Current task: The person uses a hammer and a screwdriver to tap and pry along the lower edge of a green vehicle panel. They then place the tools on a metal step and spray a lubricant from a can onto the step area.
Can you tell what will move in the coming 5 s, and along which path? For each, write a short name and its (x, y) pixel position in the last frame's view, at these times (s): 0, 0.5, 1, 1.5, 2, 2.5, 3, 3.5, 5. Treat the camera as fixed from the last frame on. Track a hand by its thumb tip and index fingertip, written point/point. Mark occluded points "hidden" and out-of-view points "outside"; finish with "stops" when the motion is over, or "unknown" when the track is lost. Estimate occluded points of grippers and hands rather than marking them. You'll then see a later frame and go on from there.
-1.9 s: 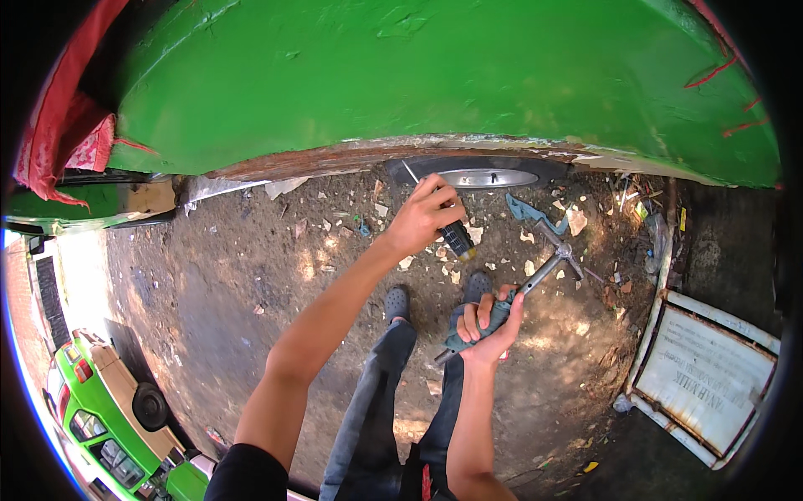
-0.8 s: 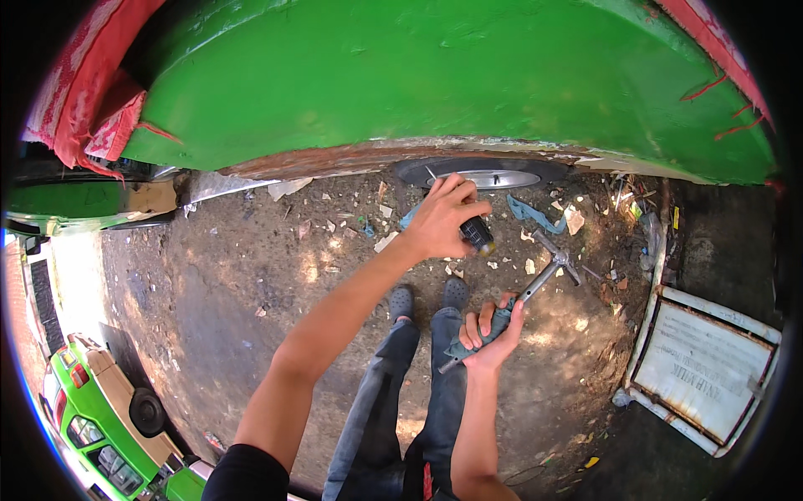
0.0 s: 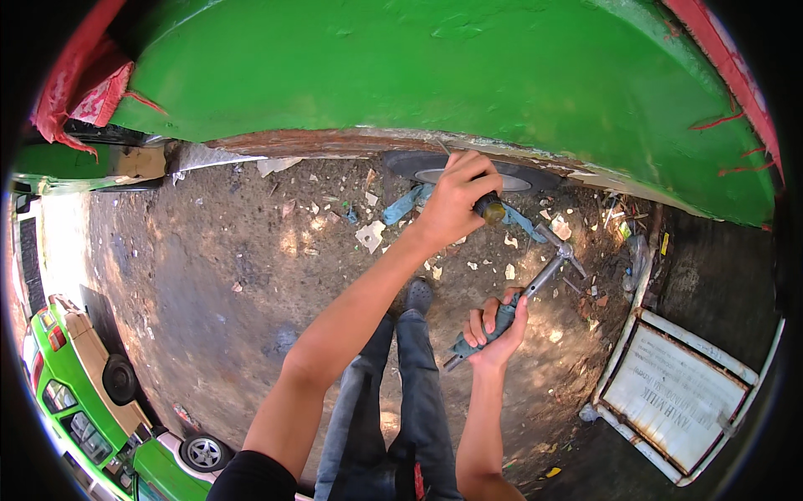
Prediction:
screwdriver with black and yellow handle: (478, 194) (486, 172) (496, 155) (490, 152) (489, 187) (483, 193) (435, 195) (459, 199) (451, 199)
metal hammer with cloth-wrapped handle: (527, 293) (556, 276) (562, 240) (554, 235) (531, 252) (520, 278) (527, 300) (524, 297) (488, 307)
left hand: (489, 205)/(494, 194) (495, 178)/(496, 166) (497, 162)/(502, 150) (494, 160)/(496, 146) (498, 192)/(495, 181) (492, 198)/(488, 188) (446, 192)/(445, 188) (477, 207)/(475, 196) (466, 211)/(467, 202)
right hand: (528, 296)/(506, 304) (551, 282)/(531, 283) (550, 253)/(536, 248) (544, 249)/(531, 246) (527, 270)/(515, 263) (509, 284)/(501, 279) (508, 296)/(500, 290) (507, 304)/(498, 298) (470, 310)/(470, 302)

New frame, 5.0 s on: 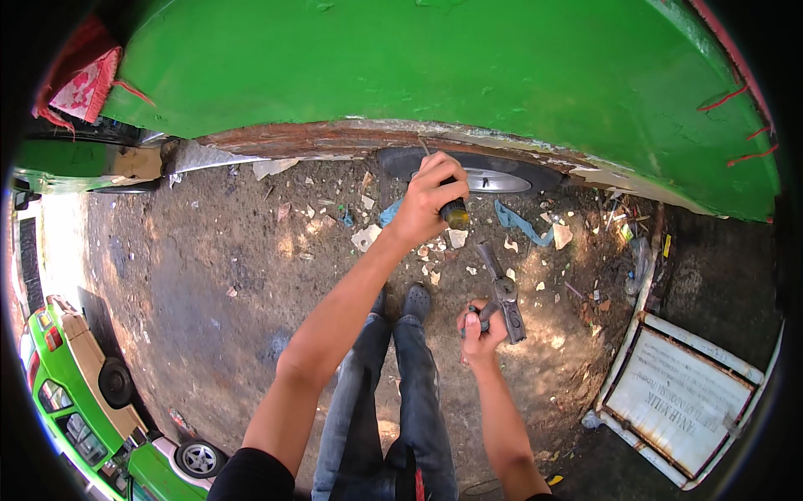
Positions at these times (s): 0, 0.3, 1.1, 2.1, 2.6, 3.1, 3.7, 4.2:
screwdriver with black and yellow handle: (447, 195) (455, 203) (450, 200) (452, 202) (454, 198) (456, 196) (455, 194) (464, 187)
metal hammer with cloth-wrapped handle: (487, 311) (487, 314) (472, 308) (489, 305) (481, 317) (479, 301) (476, 288) (495, 313)
left hand: (463, 208)/(463, 197) (465, 215)/(471, 204) (466, 212)/(467, 201) (466, 210)/(466, 200) (467, 208)/(468, 196) (469, 204)/(468, 194) (471, 200)/(469, 190) (475, 190)/(474, 180)
right hand: (469, 315)/(468, 306) (468, 318)/(466, 310) (453, 304)/(457, 299) (472, 309)/(469, 303) (461, 309)/(460, 304) (459, 300)/(461, 295) (461, 297)/(462, 293) (469, 301)/(467, 297)

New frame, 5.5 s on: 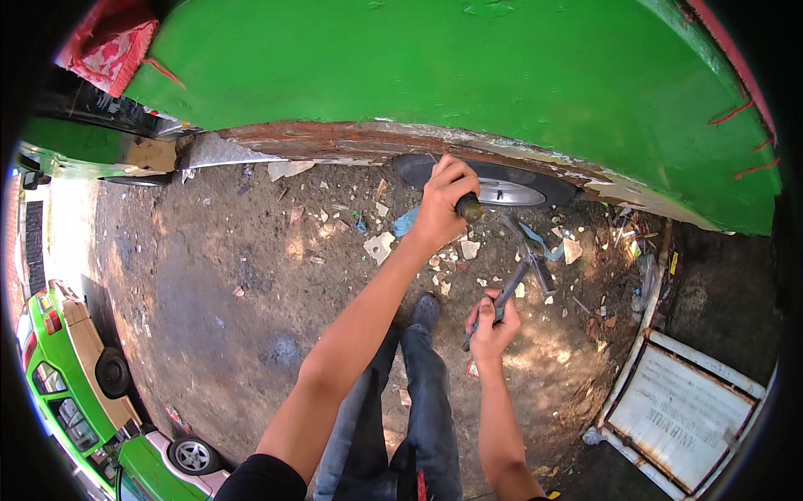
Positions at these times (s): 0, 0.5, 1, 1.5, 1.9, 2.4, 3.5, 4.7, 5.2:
screwdriver with black and yellow handle: (463, 199) (396, 218) (412, 329) (377, 375) (260, 397) (265, 334) (471, 256) (475, 179) (476, 182)
metal hammer with cloth-wrapped handle: (506, 293) (503, 303) (488, 358) (406, 419) (238, 401) (244, 336) (313, 292) (373, 249) (396, 265)
left hand: (471, 200)/(472, 192) (433, 212)/(408, 211) (399, 350)/(376, 331) (366, 408)/(371, 350) (252, 409)/(280, 356) (243, 342)/(268, 314) (328, 284)/(331, 306) (373, 242)/(386, 261) (396, 256)/(407, 275)
right hand: (484, 300)/(483, 295) (499, 313)/(488, 313) (485, 375)/(473, 354) (420, 448)/(413, 403) (261, 435)/(258, 406) (254, 357)/(276, 325) (463, 268)/(479, 247) (471, 189)/(478, 171) (475, 193)/(482, 176)

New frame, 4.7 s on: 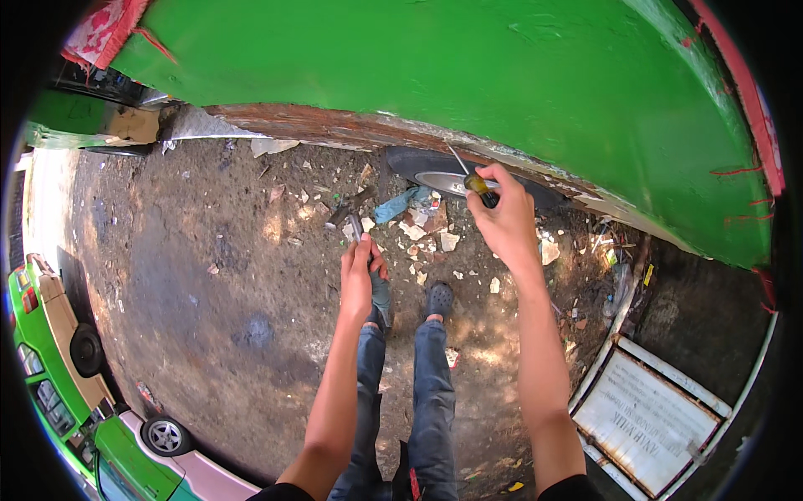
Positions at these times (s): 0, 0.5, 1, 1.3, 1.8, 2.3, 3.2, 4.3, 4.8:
screwdriver with black and yellow handle: (474, 183) (476, 187) (476, 187) (463, 189) (467, 190) (457, 186) (466, 193) (465, 190) (474, 201)
metal hammer with cloth-wrapped handle: (363, 242) (384, 259) (377, 247) (376, 242) (374, 250) (367, 249) (352, 239) (368, 250) (355, 248)
left hand: (363, 235)/(375, 255) (386, 251)/(395, 271) (378, 238)/(390, 258) (375, 232)/(389, 251) (375, 241)/(387, 262) (364, 238)/(378, 258) (347, 229)/(363, 250) (365, 243)/(380, 264) (355, 239)/(367, 261)
right hand: (470, 193)/(478, 176) (473, 197)/(482, 181) (475, 197)/(481, 180) (457, 199)/(470, 180) (460, 198)/(471, 187) (451, 197)/(464, 181) (465, 199)/(469, 186) (458, 197)/(469, 184) (461, 223)/(478, 195)

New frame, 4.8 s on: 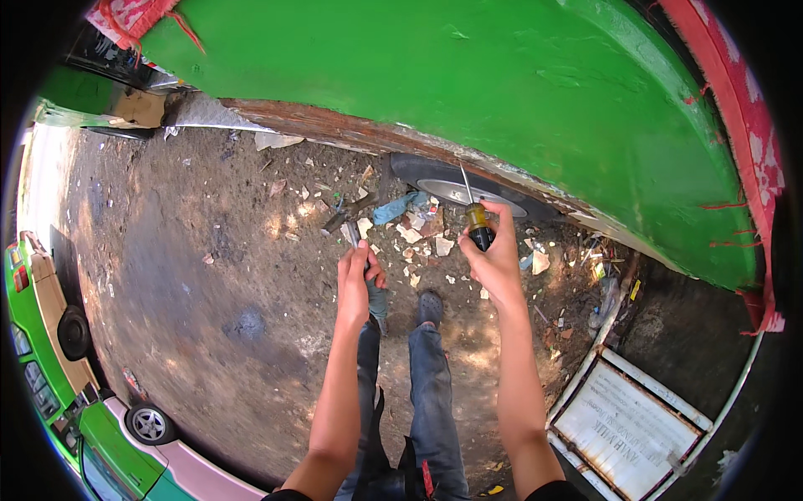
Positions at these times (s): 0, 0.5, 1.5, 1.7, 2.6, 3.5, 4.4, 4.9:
screwdriver with black and yellow handle: (476, 213) (512, 193) (493, 183) (499, 179) (502, 184) (503, 181) (501, 188) (494, 190)
metal hammer with cloth-wrapped handle: (360, 250) (385, 275) (374, 276) (372, 273) (377, 273) (376, 272) (367, 268) (371, 276)
left hand: (361, 241)/(370, 263) (398, 268)/(396, 285) (390, 270)/(387, 282) (387, 268)/(384, 280) (392, 268)/(386, 282) (393, 270)/(386, 283) (382, 265)/(375, 279) (388, 273)/(381, 287)
right hand: (462, 232)/(479, 207) (513, 204)/(514, 178) (493, 195)/(498, 176) (501, 197)/(508, 174) (498, 197)/(504, 174) (500, 195)/(507, 173) (495, 202)/(502, 179) (495, 206)/(503, 183)

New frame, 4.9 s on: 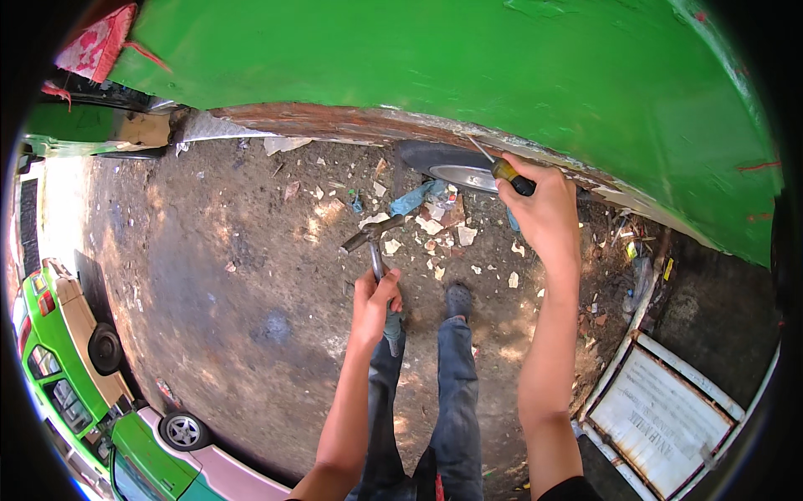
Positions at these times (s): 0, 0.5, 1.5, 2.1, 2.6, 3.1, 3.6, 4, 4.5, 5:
screwdriver with black and yellow handle: (502, 169) (512, 174) (521, 177) (511, 181) (494, 175) (523, 163) (502, 163) (505, 168) (486, 161) (512, 189)
right hand: (505, 187)/(512, 160) (507, 188)/(514, 161) (515, 190)/(524, 161) (517, 197)/(521, 165) (492, 190)/(500, 161) (514, 181)/(518, 149) (505, 184)/(510, 152) (504, 181)/(511, 150) (491, 180)/(498, 150) (512, 207)/(520, 174)

